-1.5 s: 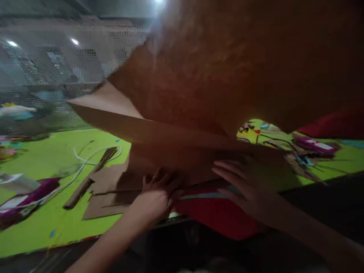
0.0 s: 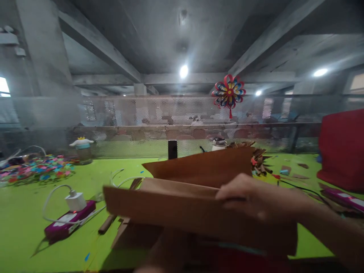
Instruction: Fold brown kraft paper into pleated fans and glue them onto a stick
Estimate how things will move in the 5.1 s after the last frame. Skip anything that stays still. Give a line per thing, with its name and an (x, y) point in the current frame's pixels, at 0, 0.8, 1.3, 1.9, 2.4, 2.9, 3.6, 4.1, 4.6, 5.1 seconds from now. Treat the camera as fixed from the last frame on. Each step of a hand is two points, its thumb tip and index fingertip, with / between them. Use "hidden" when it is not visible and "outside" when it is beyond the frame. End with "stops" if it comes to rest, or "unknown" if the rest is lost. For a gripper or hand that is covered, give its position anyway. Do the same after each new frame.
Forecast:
large brown kraft paper sheet: (199, 193) (205, 198) (200, 192) (200, 193) (202, 190) (203, 194) (205, 194) (207, 193) (199, 190) (198, 188)
left hand: (200, 233)/(203, 222) (206, 237)/(206, 219) (203, 233)/(205, 217) (201, 228)/(203, 215) (202, 229)/(204, 214) (201, 228)/(203, 214) (205, 233)/(208, 218) (205, 235)/(208, 220) (202, 243)/(205, 221) (201, 238)/(206, 220)
right hand: (227, 209)/(221, 216) (209, 154)/(206, 152) (201, 176)/(202, 175) (262, 171)/(265, 175) (247, 175)/(248, 173) (284, 191)/(280, 189) unknown

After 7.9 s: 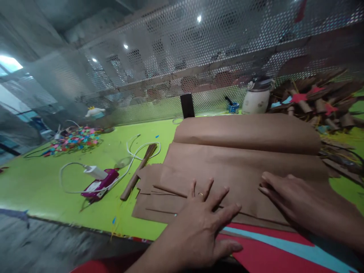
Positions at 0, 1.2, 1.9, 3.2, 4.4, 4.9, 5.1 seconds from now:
large brown kraft paper sheet: (245, 165) (231, 164) (228, 160) (222, 162) (238, 183) (238, 176) (232, 172)
left hand: (245, 255)/(243, 207) (238, 241)/(244, 205) (231, 231)/(241, 203) (229, 229)/(241, 203) (161, 232)/(173, 197) (158, 214)/(161, 191) unknown
right hand: (263, 188)/(269, 195) (265, 185)/(267, 190) (265, 258)/(244, 204) outside (254, 271)/(241, 217) (253, 272)/(242, 214) outside/(244, 210)

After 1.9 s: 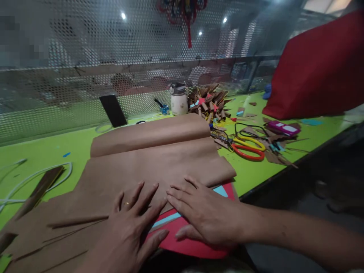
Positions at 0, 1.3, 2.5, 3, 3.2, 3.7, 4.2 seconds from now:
large brown kraft paper sheet: (151, 165) (148, 169) (158, 185) (159, 177) (150, 176) (150, 170) (148, 170)
left hand: (161, 235)/(167, 202) (160, 234)/(168, 201) outside/(83, 242) outside/(63, 245) unknown
right hand: (177, 243)/(166, 201) (234, 202)/(229, 180) (180, 259)/(166, 215) (178, 263)/(167, 212) outside/(168, 207) (223, 182)/(215, 180) (240, 144)/(239, 146)

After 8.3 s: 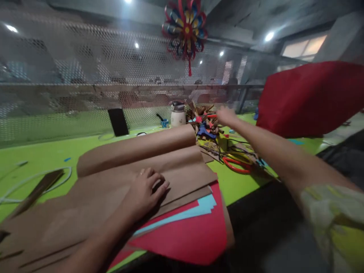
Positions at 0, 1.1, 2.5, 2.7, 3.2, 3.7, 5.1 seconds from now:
red-orange handled scissors: hidden (227, 164) (222, 179) (224, 181) (233, 185) (218, 186) (231, 186)
left hand: (168, 183)/(164, 185) (171, 197)/(171, 186) (197, 187)/(199, 178) (197, 189)/(200, 182) (197, 189)/(200, 182) (194, 191)/(198, 185) (197, 187)/(201, 181)

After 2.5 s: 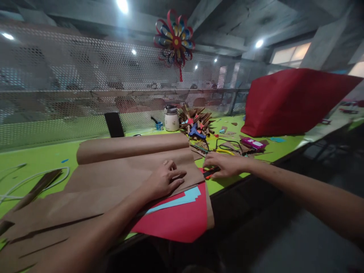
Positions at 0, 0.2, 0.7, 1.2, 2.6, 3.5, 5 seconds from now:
red-orange handled scissors: (207, 173) (209, 174) (216, 177) (204, 179) (214, 178) (219, 181) (211, 185)
right hand: (213, 177)/(207, 169) (212, 178)/(209, 173) (225, 158)/(220, 155) (213, 179)/(209, 178) (224, 180)/(217, 178) (230, 183)/(222, 181) (223, 190)/(213, 185)

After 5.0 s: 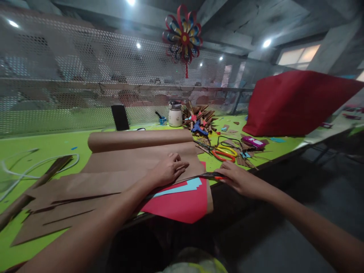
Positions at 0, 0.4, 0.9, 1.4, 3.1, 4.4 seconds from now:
red-orange handled scissors: (210, 176) (210, 177) (201, 179) (195, 181) (197, 186) (175, 190)
left hand: (186, 169)/(190, 165) (186, 169)/(189, 165) (185, 169)/(188, 165) (185, 169)/(189, 165) (149, 189)/(159, 184) (148, 187)/(159, 183)
right hand: (222, 180)/(213, 176) (223, 182)/(214, 177) (211, 182)/(205, 180) (202, 183)/(196, 180) (206, 190)/(197, 185) (182, 191)/(177, 188)

